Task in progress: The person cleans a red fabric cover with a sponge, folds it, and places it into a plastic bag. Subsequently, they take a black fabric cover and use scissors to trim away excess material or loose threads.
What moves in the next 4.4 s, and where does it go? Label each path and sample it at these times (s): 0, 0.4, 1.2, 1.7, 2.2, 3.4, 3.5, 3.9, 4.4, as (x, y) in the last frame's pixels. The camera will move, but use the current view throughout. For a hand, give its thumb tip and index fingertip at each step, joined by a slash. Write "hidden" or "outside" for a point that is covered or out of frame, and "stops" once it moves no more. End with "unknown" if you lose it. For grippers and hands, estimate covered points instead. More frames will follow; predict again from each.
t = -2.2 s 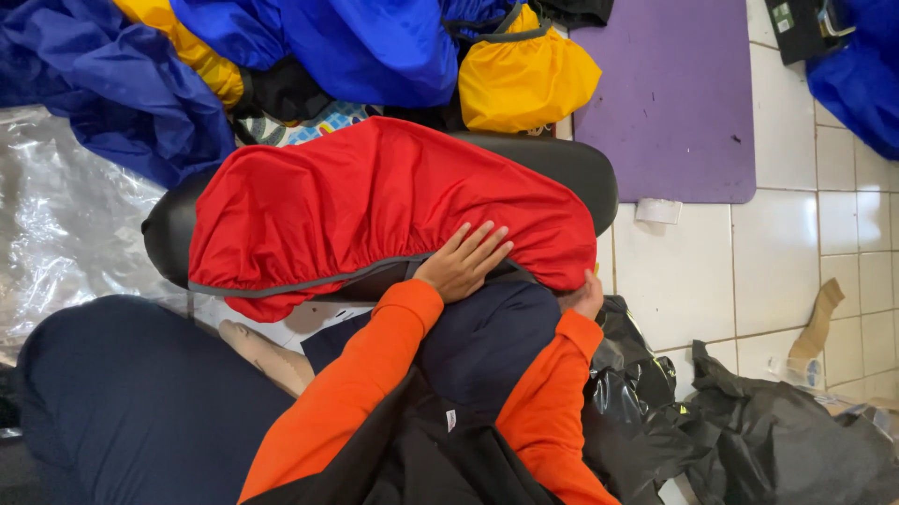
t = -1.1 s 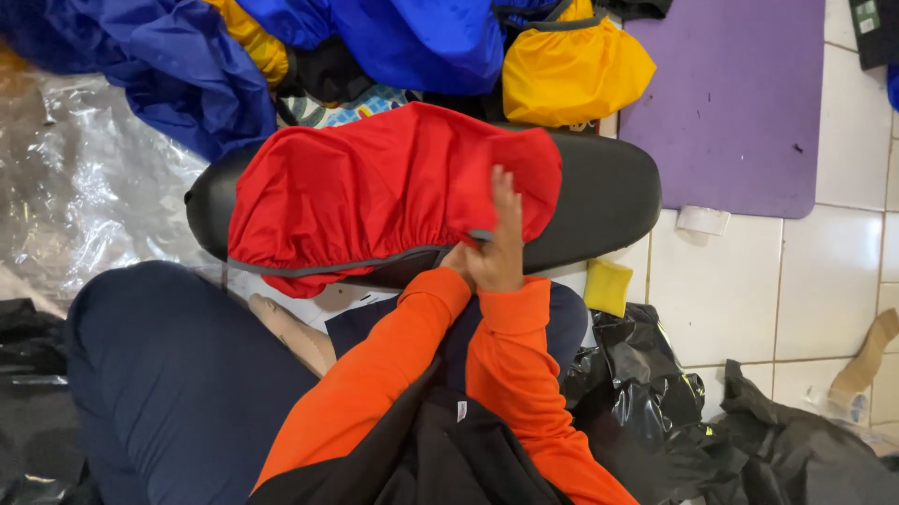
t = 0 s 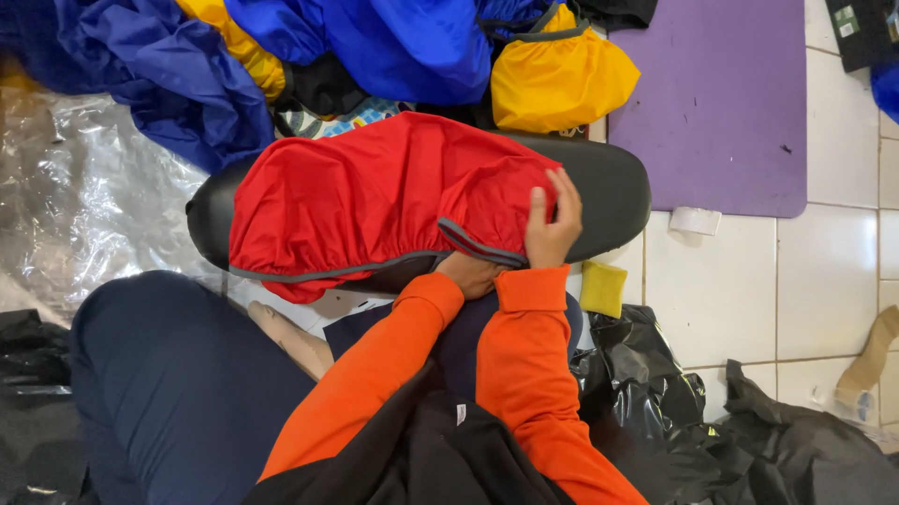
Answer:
red fabric cover: (393, 201) (404, 196) (404, 202) (405, 192) (398, 178) (450, 186) stops
left hand: (513, 275)/(519, 258) (520, 279)/(523, 255) (504, 264)/(524, 246) (510, 261)/(506, 249) (460, 285)/(466, 260) (436, 221)/(444, 205) (429, 233)/(442, 208) (465, 259)/(481, 220) (491, 278)/(474, 218)
right hand: (534, 191)/(545, 174) (541, 197)/(582, 178) (555, 188)/(584, 166) (494, 186)/(513, 153) (448, 195)/(470, 144) (448, 240)/(446, 233) (449, 243)/(449, 240) (540, 224)/(572, 214) (489, 229)/(540, 218)

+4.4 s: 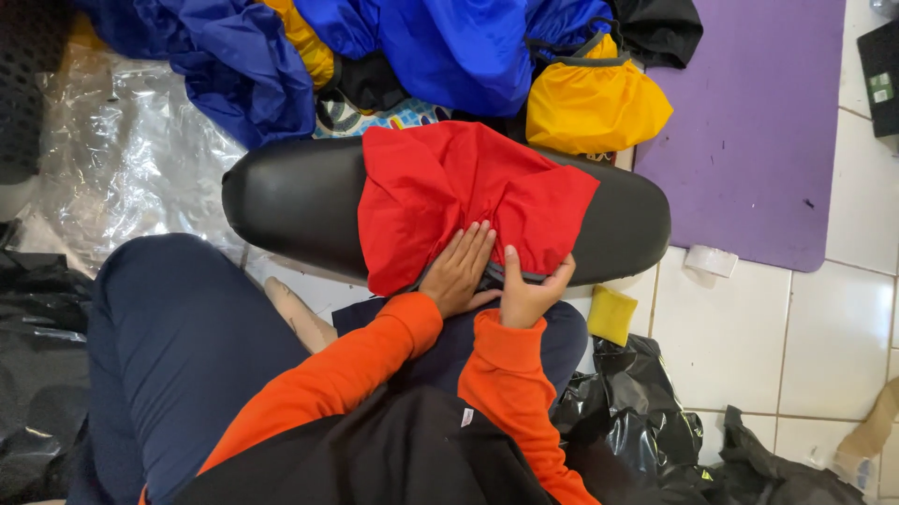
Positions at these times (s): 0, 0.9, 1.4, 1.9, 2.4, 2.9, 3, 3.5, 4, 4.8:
red fabric cover: (471, 203) (447, 202) (441, 202) (437, 200) (438, 203) (409, 207) (402, 205) (397, 206) (399, 228) (425, 257)
left hand: (502, 294)/(493, 233) (478, 281)/(482, 260) (477, 296)/(481, 282) (481, 296)/(475, 238) (469, 291)/(467, 252) (412, 275)/(411, 275) (401, 275)/(408, 278) (396, 280)/(373, 249) (401, 273)/(350, 238) (401, 278)/(396, 241)
right hand: (507, 245)/(557, 240) (445, 254)/(457, 220) (491, 234)/(513, 197) (467, 253)/(467, 224) (485, 239)/(537, 211) (394, 262)/(404, 232) (400, 256)/(406, 217) (380, 246)/(378, 203) (421, 234)/(441, 190) (453, 277)/(445, 261)

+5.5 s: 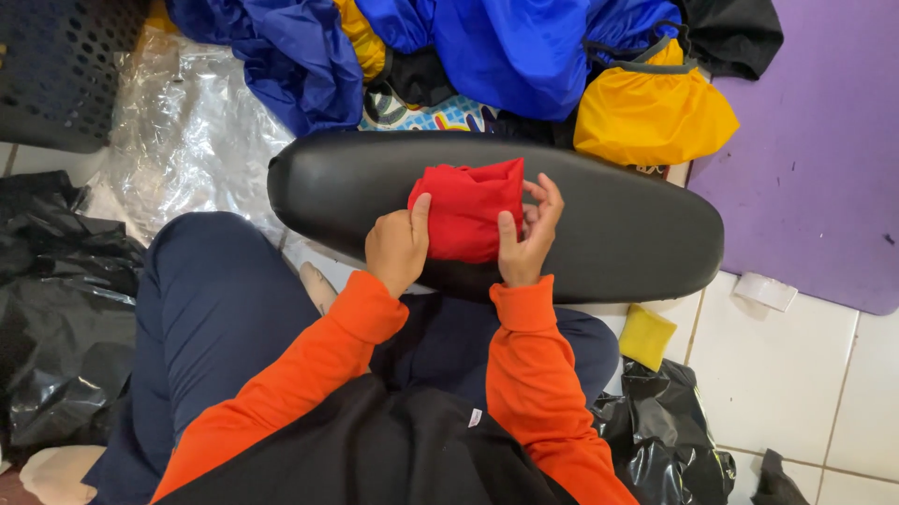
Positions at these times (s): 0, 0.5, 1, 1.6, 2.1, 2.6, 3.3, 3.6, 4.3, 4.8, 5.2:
red fabric cover: (468, 210) (444, 207) (438, 205) (435, 228) (459, 233) (464, 239) (468, 228) (521, 216) (493, 237) (455, 243) (502, 216)
clear plastic bag: hidden hidden hidden hidden hidden hidden (244, 65) (376, 181) (392, 183) stops
clear plastic bag: hidden hidden hidden hidden hidden hidden hidden hidden (212, 134) (147, 111) (197, 134)
left hand: (421, 199)/(414, 251) (480, 228)/(477, 182) (439, 212)/(426, 158) (445, 235)/(425, 199) (331, 177)/(322, 133) (167, 187)/(138, 191) (309, 137)/(306, 145) (504, 245)/(479, 220) (299, 152)/(239, 119) (86, 186)/(73, 189) (398, 235)/(385, 214)
right hand: (505, 208)/(542, 178) (494, 196)/(502, 198) (437, 226)/(442, 176) (432, 239)/(439, 181) (461, 208)/(468, 214) (465, 209)/(474, 219) (475, 202)/(482, 208) (536, 194)/(534, 203) (509, 217)/(511, 211) (464, 232)/(478, 202) (519, 198)/(517, 201)

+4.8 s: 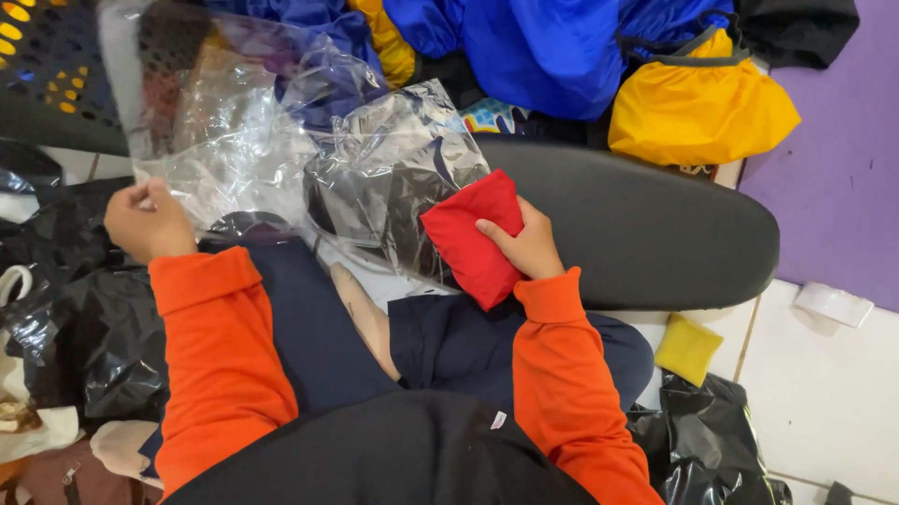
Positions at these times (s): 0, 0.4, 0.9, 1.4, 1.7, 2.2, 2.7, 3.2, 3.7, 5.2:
red fabric cover: (476, 237) (527, 209) (559, 203) (567, 211) (580, 216) (574, 210) (577, 214) (590, 213) (592, 217) (532, 273)
clear plastic bag: (400, 175) (400, 175) (424, 171) (481, 131) (460, 93) (487, 182) (499, 190) (480, 178) (478, 184) (487, 163)
clear plastic bag: (204, 119) (236, 135) stops
left hand: (156, 187)/(146, 189) (413, 228)/(400, 208) (451, 252)/(451, 248) (455, 163)/(460, 161) (370, 191)/(365, 196) (450, 225)/(411, 200) (438, 214)/(443, 201) (455, 246)/(440, 214) (449, 237)/(449, 230) (479, 253)/(477, 234)
right hand: (484, 225)/(502, 195) (543, 190)/(544, 194) (582, 183)/(570, 179) (595, 189)/(569, 172) (610, 198)/(582, 180) (603, 193)/(578, 176) (608, 197)/(580, 182) (620, 197)/(592, 180) (621, 202)/(594, 184) (543, 281)/(556, 277)

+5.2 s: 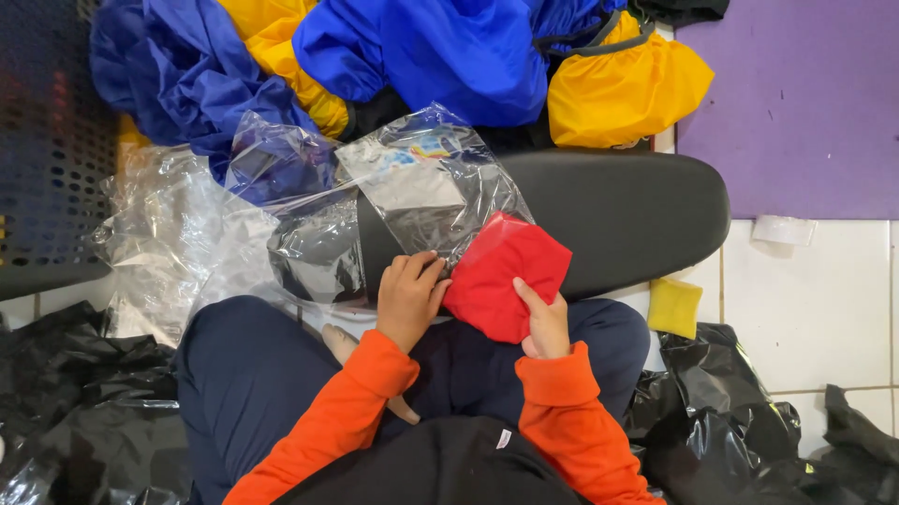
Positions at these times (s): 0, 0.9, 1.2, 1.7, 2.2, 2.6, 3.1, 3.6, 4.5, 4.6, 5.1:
red fabric cover: (506, 276) (512, 260) (517, 260) (506, 265) (504, 259) (503, 253) (517, 246) (503, 245) (462, 255) (474, 249) (533, 222)
clear plastic bag: (433, 189) (440, 198) (434, 201) (429, 196) (455, 186) (459, 187) (496, 182) (474, 187) (439, 201) (461, 200) (530, 182)
left hand: (451, 276)/(444, 259) (437, 266)/(436, 253) (462, 288)/(470, 258) (474, 266)/(475, 250) (479, 276)/(490, 267) (480, 280)/(495, 272) (459, 287)/(420, 243) (462, 277)/(459, 258) (499, 317)/(515, 305) (511, 331)/(518, 321) (484, 291)/(481, 287)
right hand: (518, 281)/(529, 273) (524, 265)/(540, 256) (523, 264)/(538, 256) (492, 276)/(528, 256) (503, 274)/(528, 261) (502, 273)/(521, 260) (532, 266)/(539, 253) (512, 265)/(511, 251) (492, 288)/(495, 267) (503, 283)/(507, 262) (545, 254)/(549, 230)

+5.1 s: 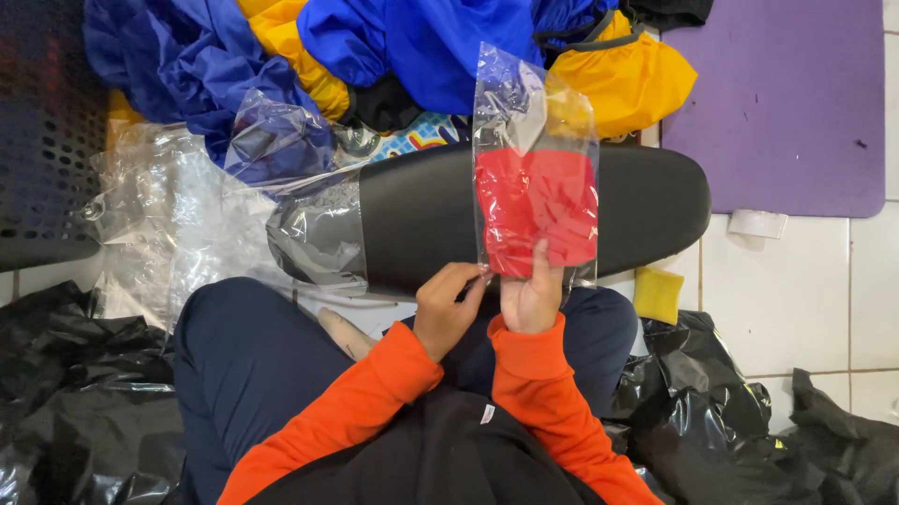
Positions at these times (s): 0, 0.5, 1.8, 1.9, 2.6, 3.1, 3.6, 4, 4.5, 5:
red fabric cover: (535, 210) (542, 182) (444, 227) (444, 223) (449, 219) (449, 232) (473, 262) (474, 168) (467, 208) (464, 233)
clear plastic bag: (535, 171) (537, 199) (480, 249) (478, 245) (471, 244) (495, 269) (495, 238) (489, 217) (472, 236) (464, 233)
left hand: (489, 276)/(488, 271) (508, 318)/(514, 318) (459, 263)/(460, 221) (467, 267)/(464, 223) (491, 331)/(505, 280) (479, 302)/(484, 295) (434, 253)/(438, 243) (424, 242)/(436, 239) (421, 284)/(432, 273) (407, 235)/(415, 245)
right hand: (546, 242)/(550, 219) (581, 220)/(555, 198) (610, 285)/(636, 264) (595, 289)/(602, 271) (610, 258)/(625, 228) (607, 251)/(606, 223) (539, 220)/(523, 214) (563, 244)/(564, 247) (544, 273)/(535, 277) (529, 242)/(534, 252)

